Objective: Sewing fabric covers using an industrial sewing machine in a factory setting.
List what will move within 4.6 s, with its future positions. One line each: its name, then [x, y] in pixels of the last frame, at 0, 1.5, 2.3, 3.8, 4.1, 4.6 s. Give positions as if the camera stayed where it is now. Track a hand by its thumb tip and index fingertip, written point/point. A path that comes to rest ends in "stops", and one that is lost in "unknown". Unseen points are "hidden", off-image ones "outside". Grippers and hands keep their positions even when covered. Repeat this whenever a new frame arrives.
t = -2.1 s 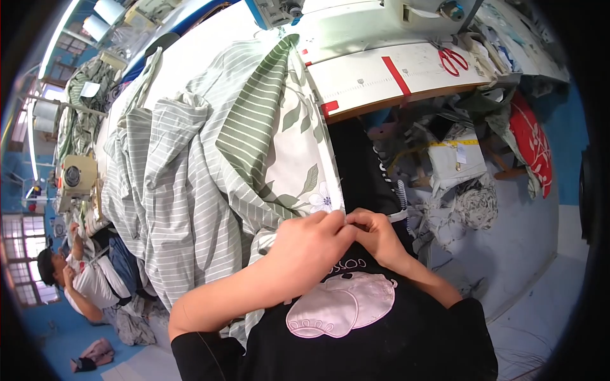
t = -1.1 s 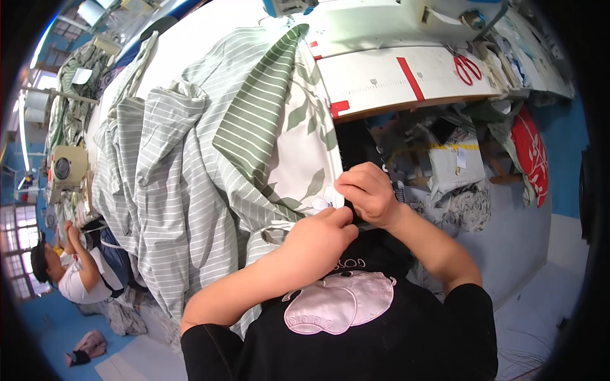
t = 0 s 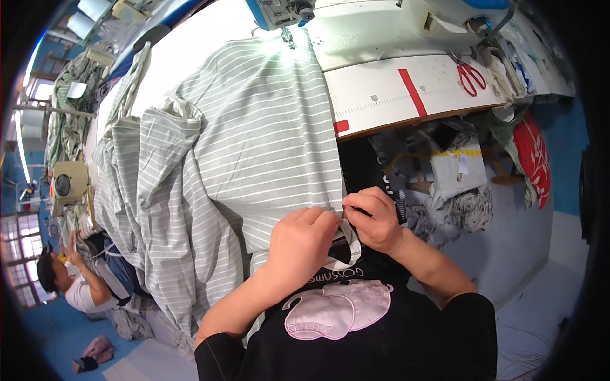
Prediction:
green striped and floral fabric cover: [224, 171] [223, 137] [220, 117] [241, 105] [243, 101] [243, 148]
long narrow floral fabric strip: [355, 246] [319, 235] [314, 223] [306, 185] [308, 176] [315, 191]
left hand: [331, 228]/[332, 223] [300, 94]/[308, 73] [288, 75]/[293, 56] [269, 12]/[254, 7] [273, 9]/[268, 5] [236, 32]/[233, 22]
right hand: [351, 215]/[349, 210] [361, 217]/[359, 215] [361, 200]/[359, 198] [349, 143]/[346, 139] [352, 132]/[348, 128] [345, 187]/[333, 179]

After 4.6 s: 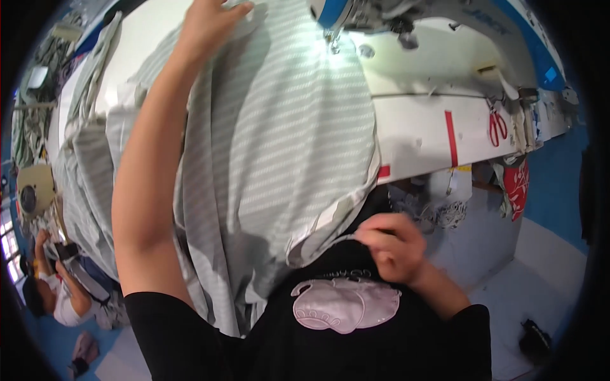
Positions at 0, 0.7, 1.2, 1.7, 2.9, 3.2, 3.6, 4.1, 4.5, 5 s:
green striped and floral fabric cover: [238, 162] [194, 153] [185, 257] [211, 260] [243, 275] [253, 285] [246, 296] [244, 280] [231, 246] [245, 272]
long narrow floral fabric strip: [338, 238] [343, 280] [239, 311] [196, 250] [150, 173] [303, 264] [327, 248] [323, 244] [232, 251] [326, 281]
left hand: [242, 10]/outside [136, 111]/[121, 95] [242, 264]/[279, 246] [174, 187]/[180, 179] [142, 141]/[144, 141] [303, 293]/[294, 285] [324, 281]/[318, 266] [320, 277]/[319, 270] [213, 248]/[211, 241] [322, 321]/[330, 319]
right hand: [369, 236]/[359, 228] [309, 332]/[296, 319] outside [304, 229]/[292, 201] [329, 284]/[322, 274] [336, 277]/[338, 269] [336, 279]/[342, 276] [336, 270]/[344, 271] [350, 270]/[355, 270] [351, 273]/[348, 272]

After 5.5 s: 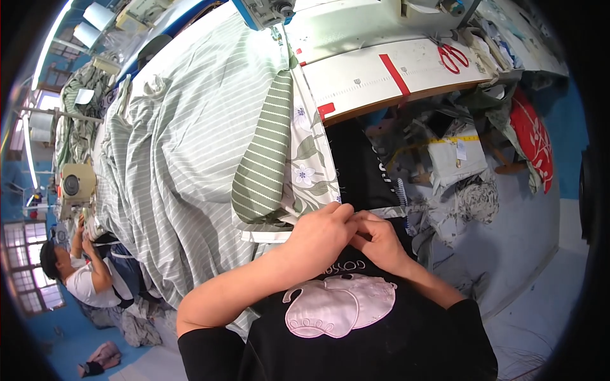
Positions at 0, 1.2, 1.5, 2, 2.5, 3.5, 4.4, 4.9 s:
green striped and floral fabric cover: [210, 162] [215, 154] [217, 153] [203, 146] [201, 130] [236, 113] [239, 98] [220, 151]
long narrow floral fabric strip: [334, 190] [248, 241] [256, 241] [290, 250] [275, 239] [273, 190] [262, 155] [267, 179]
left hand: [341, 238]/[345, 232] [320, 222]/[322, 216] [330, 226]/[331, 222] [269, 55]/[266, 44] [275, 45]/[267, 34] [255, 14]/[249, 11] [254, 9]/[249, 7] [196, 98]/[185, 92]
right hand: [349, 239]/[345, 232] [348, 208]/[344, 203] [349, 210]/[346, 203] [348, 204]/[343, 201] [355, 215]/[354, 215] [338, 156]/[334, 153] [324, 107]/[315, 102] [294, 221]/[291, 205]

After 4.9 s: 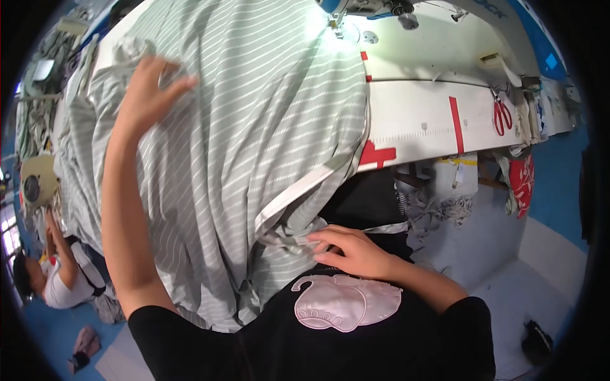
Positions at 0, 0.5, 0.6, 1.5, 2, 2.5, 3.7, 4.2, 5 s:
green striped and floral fabric cover: [224, 157] [204, 191] [205, 190] [232, 197] [234, 187] [243, 184] [227, 192] [224, 193] [244, 226]
long narrow floral fabric strip: [286, 200] [328, 175] [345, 165] [380, 192] [403, 211] [243, 198] [272, 233] [299, 216] [367, 259]
left hand: [195, 80]/[177, 67] [149, 162]/[144, 164] [136, 130]/[133, 132] [186, 289]/[195, 283] [133, 228]/[141, 211] [257, 198]/[258, 172] [268, 263]/[265, 245] [295, 244]/[286, 226] [371, 281]/[373, 297]
right hand: [320, 255]/[313, 235] [282, 202]/[283, 195] [292, 196]/[289, 191] [525, 50]/[508, 46] [371, 244]/[369, 214] [358, 281]/[356, 262] [351, 259]/[343, 241] [357, 252]/[353, 248] [375, 251]/[362, 260]

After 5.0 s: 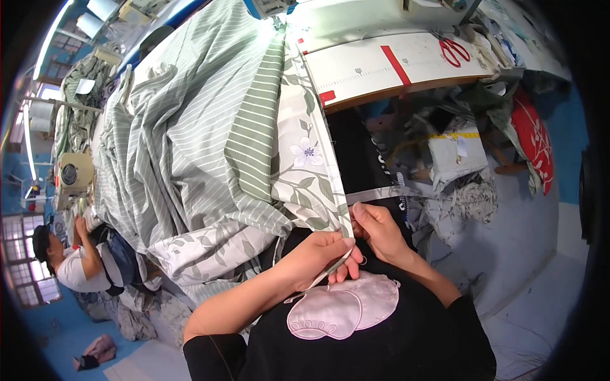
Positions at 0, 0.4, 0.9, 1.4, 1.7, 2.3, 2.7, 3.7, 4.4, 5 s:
green striped and floral fabric cover: [210, 157] [213, 155] [211, 152] [208, 155] [207, 147] [210, 139] [213, 130] [203, 93] [234, 89] [238, 84]
long narrow floral fabric strip: [343, 214] [345, 209] [336, 188] [343, 199] [344, 196] [338, 215] [336, 223] [290, 212] [321, 139] [310, 114]
left hand: [350, 238]/[356, 259] [343, 242]/[339, 246] [337, 222]/[344, 214] [261, 179]/[246, 166] [244, 194]/[235, 184] [326, 203]/[326, 198] [312, 163]/[315, 158] [259, 21]/[262, 21] [262, 1]/[260, 2] [263, 2]/[257, 0]
right hand: [353, 208]/[342, 221] [347, 223]/[344, 226] [359, 198]/[355, 189] [354, 188]/[345, 187] [354, 189]/[347, 186] [349, 198]/[347, 192] [351, 195]/[344, 189] [350, 191]/[349, 189] [332, 124]/[326, 123] [323, 96]/[322, 92]

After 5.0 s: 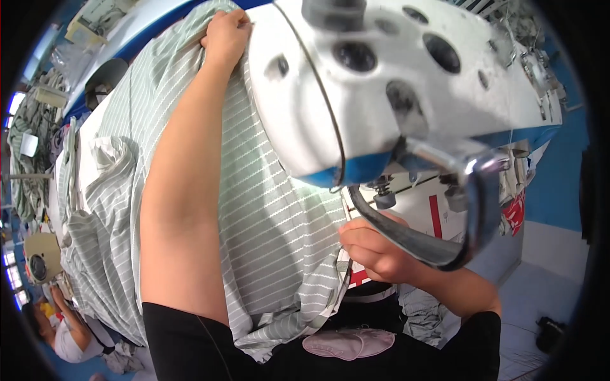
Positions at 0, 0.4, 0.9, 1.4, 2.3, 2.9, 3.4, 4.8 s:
green striped and floral fabric cover: [234, 205] [219, 220] [206, 276] [190, 201] [223, 334] [228, 330] [246, 354] [265, 349]
long narrow floral fabric strip: [340, 276] [322, 293] [301, 303] [349, 319] [259, 336] [289, 310] [290, 319] [356, 327]
left hand: [254, 36]/[245, 31] [226, 60]/[214, 46] [167, 280]/[164, 274] [89, 193]/[87, 187] [279, 347]/[282, 330] [290, 331]/[288, 324] [292, 345]/[289, 340] [359, 338]/[363, 346]
right hand: [355, 253]/[355, 252] [365, 268]/[354, 262] [265, 332]/[255, 314] [342, 352]/[331, 335] [302, 316]/[299, 312] [307, 331]/[304, 329] [337, 337]/[334, 336] [358, 332]/[354, 331]

